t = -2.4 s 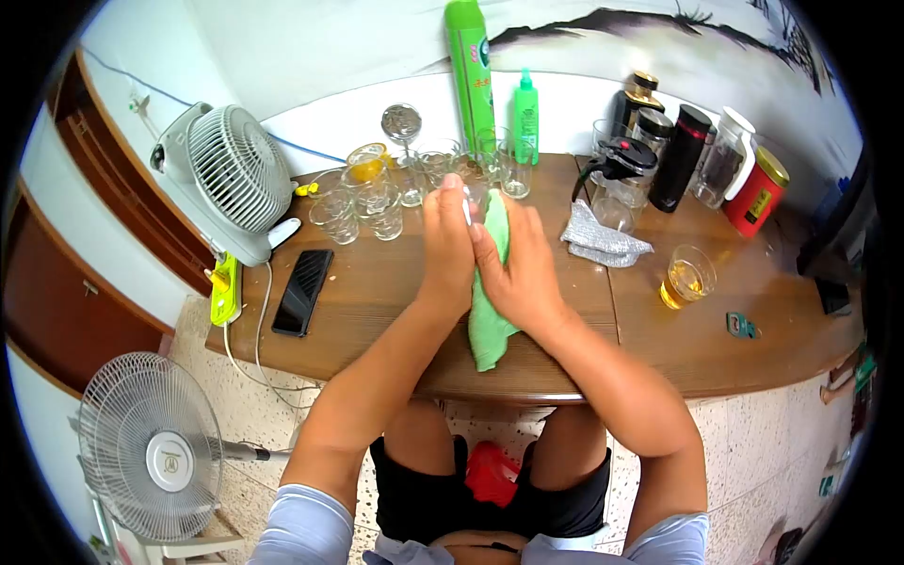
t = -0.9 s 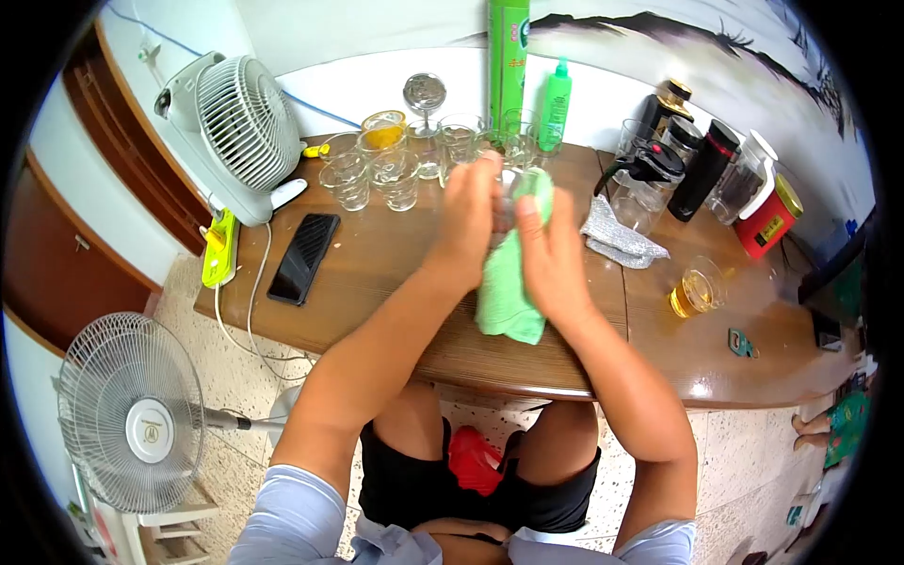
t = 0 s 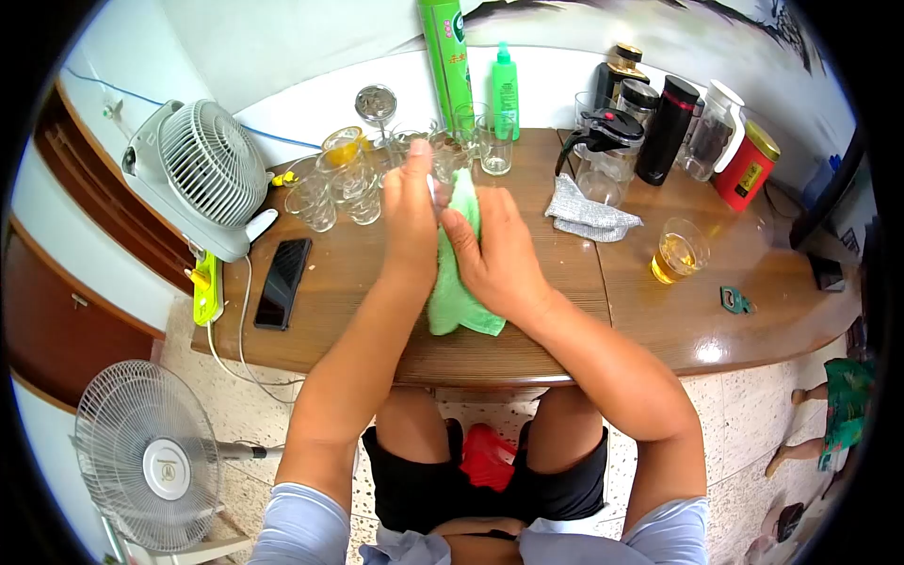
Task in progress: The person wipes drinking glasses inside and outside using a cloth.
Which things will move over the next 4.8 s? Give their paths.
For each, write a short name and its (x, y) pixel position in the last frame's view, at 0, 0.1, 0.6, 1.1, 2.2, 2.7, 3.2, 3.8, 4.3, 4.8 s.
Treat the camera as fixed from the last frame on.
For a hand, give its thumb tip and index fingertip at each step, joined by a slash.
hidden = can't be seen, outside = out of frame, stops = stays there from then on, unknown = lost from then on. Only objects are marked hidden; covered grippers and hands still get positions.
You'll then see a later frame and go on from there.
green cleaning cloth: (453, 266) (451, 264) (474, 260) (507, 234) (478, 274) (520, 250) (469, 281) (476, 261) (523, 247) (461, 270)
clear drinking glass: (439, 198) (436, 193) (451, 193) (479, 216) (458, 213) (495, 235) (438, 205) (453, 214) (500, 234) (439, 201)
left hand: (420, 144)/(435, 161) (409, 146)/(435, 161) (421, 160)/(455, 172) (458, 163)/(491, 174) (428, 169)/(456, 180) (479, 179)/(521, 190) (396, 147)/(437, 174) (436, 154)/(445, 177) (487, 177)/(510, 183) (409, 153)/(438, 168)
right hand: (456, 210)/(467, 195) (458, 214)/(468, 201) (488, 186)/(490, 196) (523, 154)/(512, 166) (495, 212)/(491, 224) (539, 171)/(527, 187) (481, 211)/(485, 221) (491, 195)/(492, 208) (544, 164)/(525, 178) (475, 213)/(478, 225)

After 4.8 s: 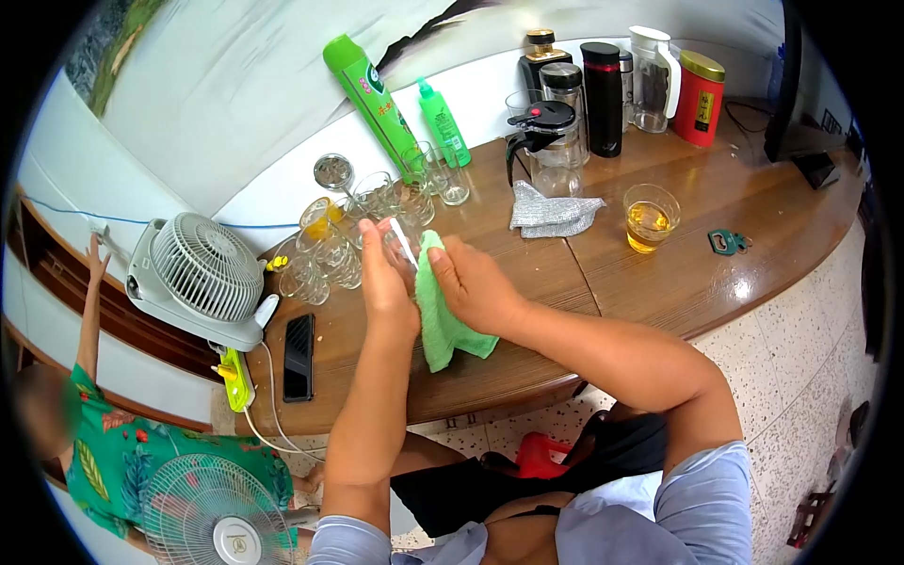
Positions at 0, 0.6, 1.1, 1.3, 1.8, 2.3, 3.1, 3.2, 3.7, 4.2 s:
green cleaning cloth: (439, 308) (480, 270) (459, 304) (463, 299) (473, 295) (475, 292) (470, 308) (469, 309) (464, 307) (447, 311)
clear drinking glass: (403, 251) (446, 258) (418, 242) (416, 238) (425, 231) (421, 229) (422, 227) (422, 227) (422, 226) (415, 231)
left hand: (359, 220)/(395, 220) (408, 224)/(447, 216) (375, 220)/(413, 220) (412, 220)/(414, 215) (436, 228)/(419, 219) (431, 230)/(421, 222) (436, 232)/(425, 215) (435, 231)/(418, 214) (430, 225)/(420, 222) (387, 215)/(411, 221)
right hand: (434, 253)/(443, 262) (476, 193)/(467, 213) (447, 238)/(450, 240) (450, 240)/(447, 233) (465, 231)/(465, 227) (462, 235)/(466, 224) (455, 246)/(446, 244) (456, 243)/(448, 241) (451, 239)/(449, 255) (430, 251)/(442, 256)

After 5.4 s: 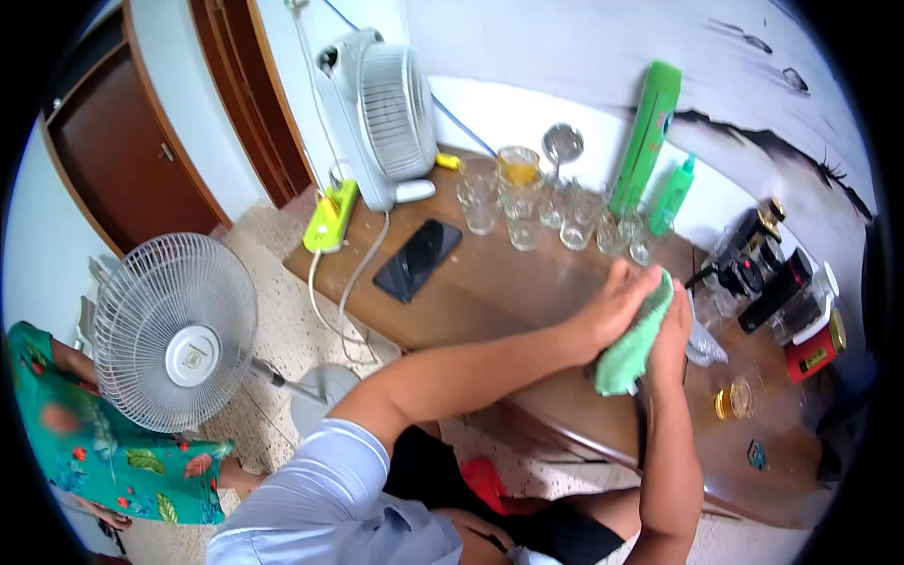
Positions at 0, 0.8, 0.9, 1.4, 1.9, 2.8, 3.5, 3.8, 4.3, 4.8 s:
green cleaning cloth: (631, 339) (659, 314) (660, 320) (623, 325) (600, 332) (615, 332) (608, 329) (648, 332) (644, 326) (608, 336)
clear drinking glass: hidden (634, 333) (637, 331) (632, 286) (616, 270) (626, 288) (620, 273) (637, 314) (634, 304) (626, 273)
left hand: (652, 268)/(642, 285) (647, 268)/(659, 288) (649, 269)/(665, 290) (627, 245)/(647, 279) (613, 224)/(619, 248) (624, 249)/(624, 270) (609, 235)/(615, 252) (638, 264)/(643, 284) (638, 265)/(640, 283) (615, 236)/(617, 258)
right hand: (678, 284)/(657, 284) (689, 278)/(667, 283) (687, 278)/(664, 278) (659, 289)/(652, 290) (637, 291)/(631, 305) (656, 289)/(637, 296) (642, 293)/(634, 303) (678, 283)/(652, 279) (678, 287)/(659, 290) (645, 290)/(636, 299)

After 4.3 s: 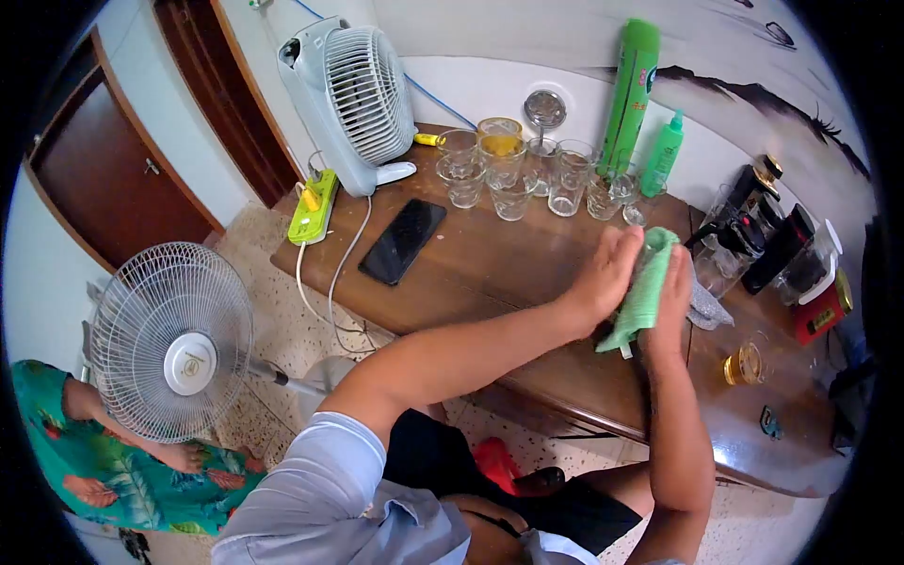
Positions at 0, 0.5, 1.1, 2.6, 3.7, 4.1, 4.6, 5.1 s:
green cleaning cloth: (643, 291) (605, 304) (621, 294) (618, 300) (614, 307) (639, 295) (615, 301) (590, 295)
clear drinking glass: (630, 268) (619, 236) (629, 245) (622, 252) (618, 248) (627, 273) (624, 252) (598, 221)
left hand: (631, 226)/(636, 246) (603, 198)/(608, 222) (619, 213)/(624, 235) (606, 208)/(619, 230) (605, 204)/(614, 223) (630, 224)/(635, 245) (611, 210)/(617, 231) (586, 177)/(603, 204)
right hand: (675, 248)/(656, 253) (640, 253)/(632, 264) (660, 248)/(644, 256) (655, 251)/(644, 262) (648, 251)/(636, 264) (677, 242)/(654, 248) (649, 251)/(648, 263) (612, 258)/(619, 271)

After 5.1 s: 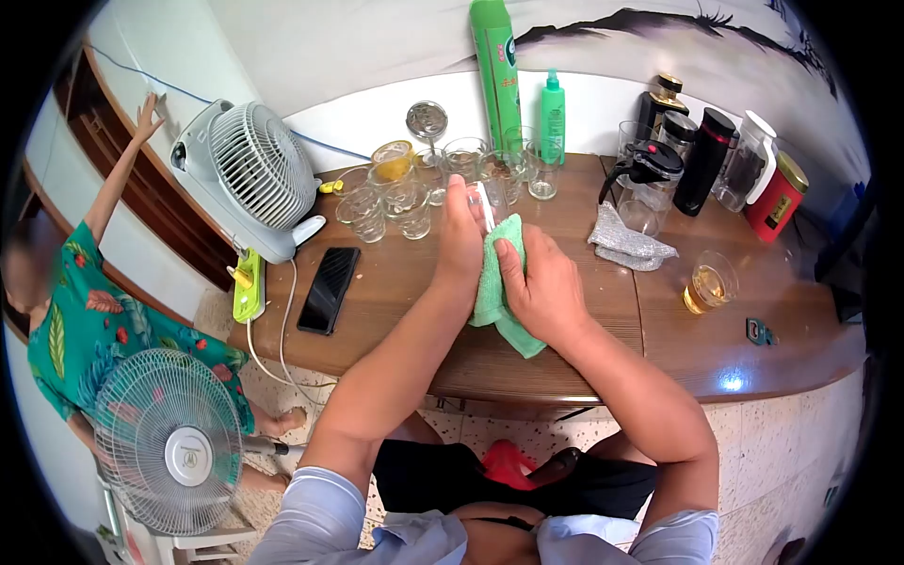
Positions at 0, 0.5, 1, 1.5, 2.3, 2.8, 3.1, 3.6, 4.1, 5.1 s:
green cleaning cloth: (497, 285) (555, 259) (523, 274) (523, 276) (496, 257) (514, 242) (511, 255) (486, 252) (529, 232) (515, 222)
clear drinking glass: (484, 212) (533, 244) (511, 226) (514, 223) (487, 204) (498, 234) (500, 214) (474, 199) (518, 248) (495, 240)
left hand: (455, 175)/(487, 193) (508, 198)/(528, 212) (481, 187)/(511, 205) (484, 188)/(508, 210) (454, 182)/(493, 192) (475, 188)/(515, 199) (488, 186)/(531, 202) (452, 161)/(491, 183) (512, 194)/(547, 203) (480, 174)/(520, 186)
right hand: (504, 243)/(522, 251) (567, 201)/(555, 213) (536, 225)/(541, 241) (536, 223)/(539, 241) (499, 238)/(525, 239) (524, 202)/(526, 212) (520, 221)/(535, 209) (497, 234)/(512, 232) (550, 189)/(549, 197) (521, 211)/(534, 216)

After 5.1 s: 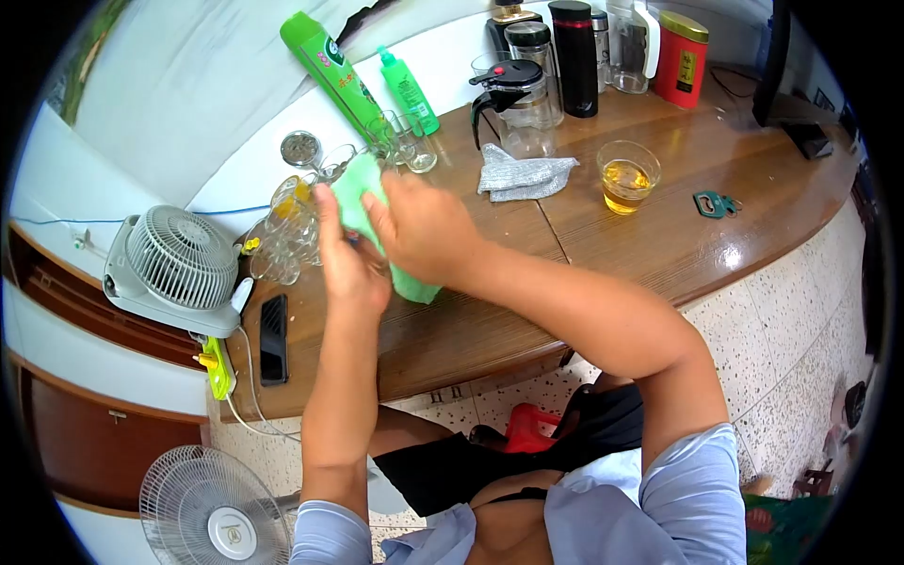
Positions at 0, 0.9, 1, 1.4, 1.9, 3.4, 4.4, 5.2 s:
green cleaning cloth: (370, 215) (335, 230) (341, 222) (395, 209) (347, 218) (339, 229) (354, 217) (359, 212)
clear drinking glass: (360, 240) (375, 237) (377, 236) (383, 235) hidden hidden hidden hidden
left hand: (315, 190)/(365, 178) (279, 203)/(329, 180) (286, 199)/(340, 179) (343, 191)/(397, 180) (294, 196)/(350, 178) (285, 193)/(328, 180) (298, 197)/(347, 172) (309, 187)/(355, 168)
right hand: (368, 203)/(390, 199) (354, 240)/(363, 201) (357, 232)/(368, 193) (391, 159)/(396, 142) (361, 229)/(381, 214) (352, 236)/(375, 223) (362, 208)/(387, 198) (363, 204)/(389, 196)

